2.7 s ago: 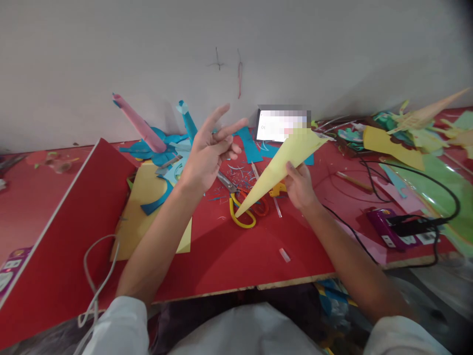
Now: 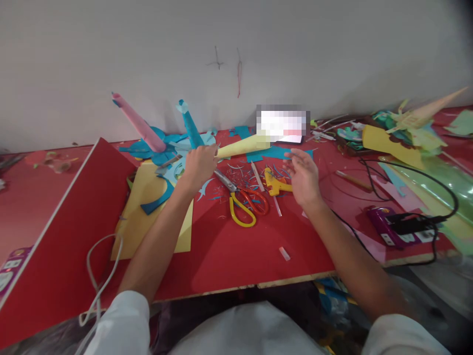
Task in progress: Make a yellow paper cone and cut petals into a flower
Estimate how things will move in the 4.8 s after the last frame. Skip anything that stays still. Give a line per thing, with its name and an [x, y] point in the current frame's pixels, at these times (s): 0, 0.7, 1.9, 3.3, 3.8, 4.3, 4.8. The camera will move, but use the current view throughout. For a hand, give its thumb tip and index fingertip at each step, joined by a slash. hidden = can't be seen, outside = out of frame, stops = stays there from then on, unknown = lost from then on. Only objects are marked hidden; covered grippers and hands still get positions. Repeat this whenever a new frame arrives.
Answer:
pale yellow paper cone: [245, 146] [243, 155] [216, 160] stops
bright yellow paper sheet: hidden hidden hidden [172, 215] [172, 215] [165, 218] [157, 193]
pale yellow paper sheets: [150, 214] [150, 214] [150, 214] [139, 214] [138, 214] [133, 213] [146, 235]
left hand: [216, 158]/[217, 155] [204, 165]/[203, 159] [198, 193]/[194, 186] [181, 189]/[178, 179] [177, 187]/[178, 177] [169, 187]/[169, 175] [148, 181]/[147, 184]
right hand: [292, 159]/[294, 153] [286, 161]/[287, 159] [265, 182]/[258, 184] [264, 185]/[255, 186] [263, 185]/[255, 186] [265, 183]/[257, 184] [265, 182]/[257, 183]

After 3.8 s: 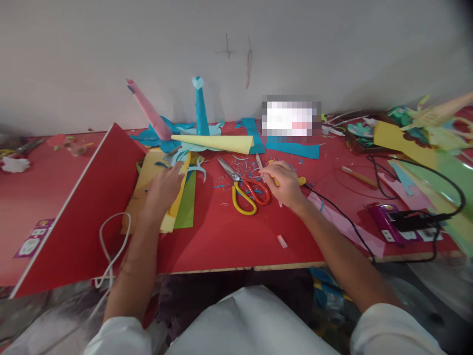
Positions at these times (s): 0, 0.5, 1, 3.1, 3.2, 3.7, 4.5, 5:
bright yellow paper sheet: [177, 197] [171, 200] [165, 176] [244, 184] [245, 186] [252, 191] [250, 173] [238, 177]
pale yellow paper sheets: [146, 194] [143, 193] [154, 213] [161, 202] stops
left hand: [183, 173]/[184, 164] [175, 173]/[176, 161] [156, 165]/[156, 167] [221, 182]/[218, 160] [227, 191]/[227, 177] [220, 191]/[238, 181] [223, 186]/[218, 182] [204, 170]/[202, 169]
right hand: [265, 175]/[257, 175] [268, 173]/[259, 173] [268, 172]/[260, 173] [279, 160]/[281, 161] [278, 159]/[278, 165] [280, 162]/[282, 161] [275, 161]/[280, 159] [266, 172]/[260, 170]

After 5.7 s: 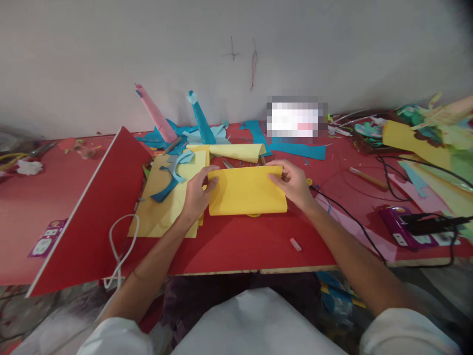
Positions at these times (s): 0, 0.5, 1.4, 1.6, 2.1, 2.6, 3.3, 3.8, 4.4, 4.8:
bright yellow paper sheet: [248, 190] [247, 192] [247, 191] [247, 191] [247, 191] [247, 191] [247, 192] [246, 193] [243, 192] [239, 198]
left hand: [217, 178]/[219, 170] [215, 178]/[217, 171] [214, 177]/[216, 172] [214, 176]/[215, 171] [214, 176]/[216, 171] [213, 176]/[216, 172] [213, 176]/[216, 170] [212, 175]/[215, 169] [210, 173]/[209, 171] [211, 175]/[207, 175]
right hand: [267, 175]/[266, 166] [267, 176]/[266, 168] [271, 172]/[268, 168] [270, 173]/[269, 168] [272, 172]/[269, 168] [272, 171]/[269, 168] [271, 172]/[269, 168] [273, 170]/[268, 170] [274, 169]/[268, 170] [266, 178]/[263, 176]

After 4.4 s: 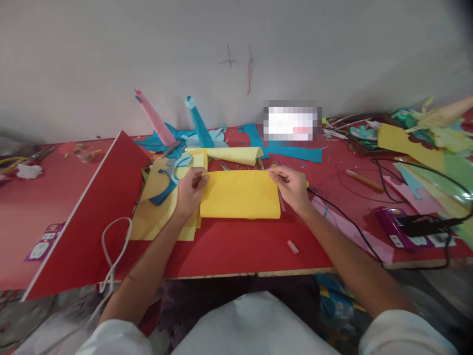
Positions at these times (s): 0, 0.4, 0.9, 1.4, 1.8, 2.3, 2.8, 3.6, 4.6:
bright yellow paper sheet: [240, 195] [236, 200] [243, 234] [246, 232] [251, 189] [253, 185] [247, 197] [247, 202] [251, 198]
left hand: [208, 176]/[207, 174] [208, 178]/[204, 178] [223, 195]/[223, 197] [226, 188]/[226, 189] [223, 180]/[225, 170] [237, 190]/[231, 188] [241, 200]/[238, 186] [221, 180]/[223, 183] [235, 193]/[234, 202]
right hand: [270, 172]/[265, 173] [262, 180]/[260, 179] [249, 210]/[245, 211] [241, 207]/[263, 211] [265, 174]/[279, 188] [270, 171]/[284, 188] [258, 179]/[273, 191] [258, 181]/[276, 190] [262, 177]/[280, 189]

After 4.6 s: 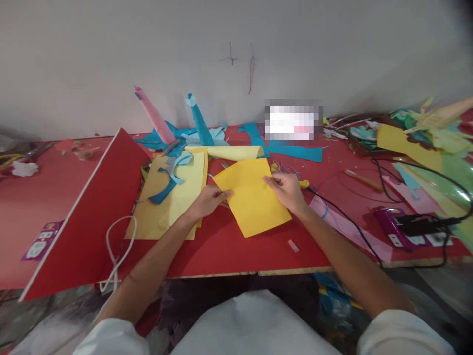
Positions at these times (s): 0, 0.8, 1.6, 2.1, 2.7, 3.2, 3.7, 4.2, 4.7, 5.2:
bright yellow paper sheet: [252, 196] [252, 191] [251, 183] [258, 175] [259, 179] [262, 167] [264, 167] [255, 179] [250, 182] [251, 190]
left hand: [236, 192]/[234, 201] [243, 197]/[239, 202] [241, 200]/[233, 206] [232, 189]/[223, 195] [234, 189]/[227, 198] [235, 187]/[228, 195] [236, 190]/[231, 198] [240, 193]/[238, 198] [235, 185]/[232, 187] [234, 186]/[231, 194]
right hand: [263, 176]/[281, 188] [269, 172]/[273, 185] [274, 169]/[281, 185] [281, 165]/[289, 184] [278, 165]/[284, 182] [287, 167]/[292, 185] [287, 165]/[293, 184] [276, 171]/[280, 185] [266, 172]/[272, 184] [264, 174]/[274, 187]

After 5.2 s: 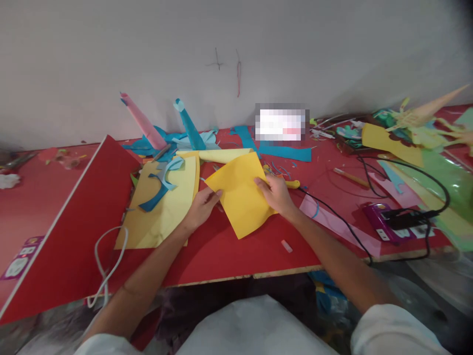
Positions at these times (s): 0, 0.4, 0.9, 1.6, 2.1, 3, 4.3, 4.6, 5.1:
bright yellow paper sheet: [242, 193] [243, 196] [241, 199] [241, 194] [244, 194] [247, 182] [251, 177] [249, 190] [252, 201]
left hand: [225, 190]/[223, 198] [215, 182]/[211, 193] [210, 180]/[211, 186] [224, 188]/[219, 203] [234, 199]/[224, 209] [229, 196]/[224, 207] [229, 198]/[225, 204] [230, 199]/[231, 197] [228, 198]/[228, 203]
right hand: [254, 177]/[265, 189] [253, 179]/[264, 189] [250, 182]/[265, 191] [254, 180]/[268, 191] [259, 177]/[268, 189] [263, 175]/[278, 188] [270, 170]/[284, 185] [260, 177]/[274, 187] [259, 177]/[263, 185]

